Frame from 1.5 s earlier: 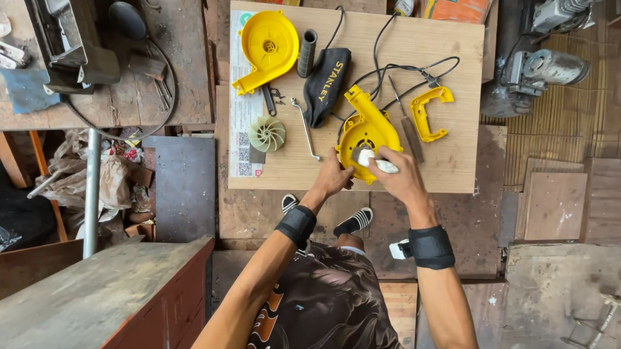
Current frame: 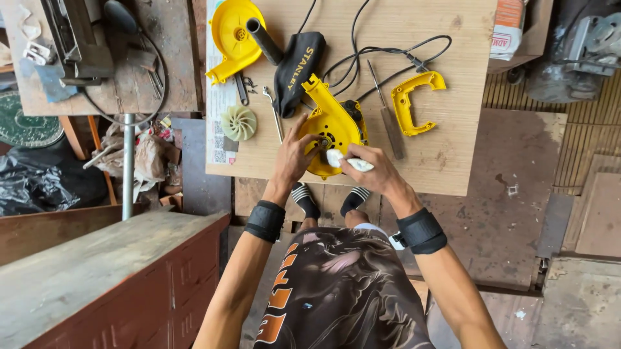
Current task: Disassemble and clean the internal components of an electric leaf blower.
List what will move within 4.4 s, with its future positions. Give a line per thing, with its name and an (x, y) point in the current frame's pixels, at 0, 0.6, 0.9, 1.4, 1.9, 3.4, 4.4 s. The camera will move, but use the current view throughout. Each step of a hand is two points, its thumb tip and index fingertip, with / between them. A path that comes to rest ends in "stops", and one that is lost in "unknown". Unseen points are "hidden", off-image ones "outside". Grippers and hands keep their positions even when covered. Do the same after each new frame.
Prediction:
yellow blower housing with motor: (330, 134) (322, 136) (318, 138) (318, 130) (320, 131) (322, 149) (317, 144)
white-handled cleaning brush: (343, 160) (345, 147) (331, 118) (309, 161) (316, 98) (363, 144) (427, 159)
left hand: (320, 150)/(319, 138) (309, 155)/(297, 118) (303, 152)/(285, 116) (290, 142)/(290, 127) (296, 142)/(296, 124) (291, 151)/(291, 147) (316, 102)/(313, 105)
right hand: (341, 164)/(348, 162) (343, 150)/(347, 148) (328, 122)/(332, 115) (306, 159)/(310, 157) (313, 101)/(316, 92) (364, 142)/(369, 143) (399, 134)/(415, 131)

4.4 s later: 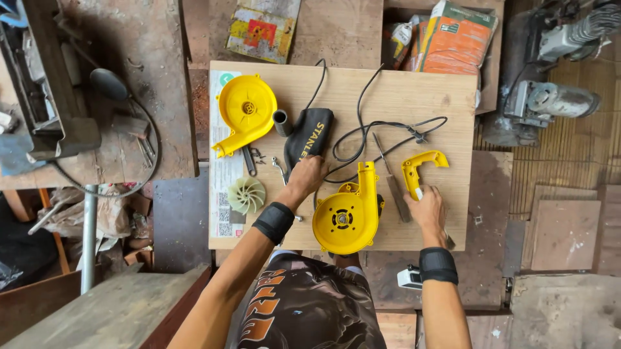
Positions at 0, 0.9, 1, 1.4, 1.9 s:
white-handled cleaning brush: (434, 218) (460, 225) (463, 223) (472, 190) (385, 109)
yellow C-shaped handle piece: (418, 169) (445, 175) (448, 172) (442, 139) (317, 104)
left hand: (328, 165)/(323, 166) (363, 110)/(356, 114) (375, 113)/(371, 116) (343, 130)/(340, 118) (281, 167)/(277, 155)
right hand: (406, 193)/(419, 189) (436, 204)/(448, 197) (439, 202)/(450, 195) (441, 176)/(451, 164) (339, 123)/(338, 103)

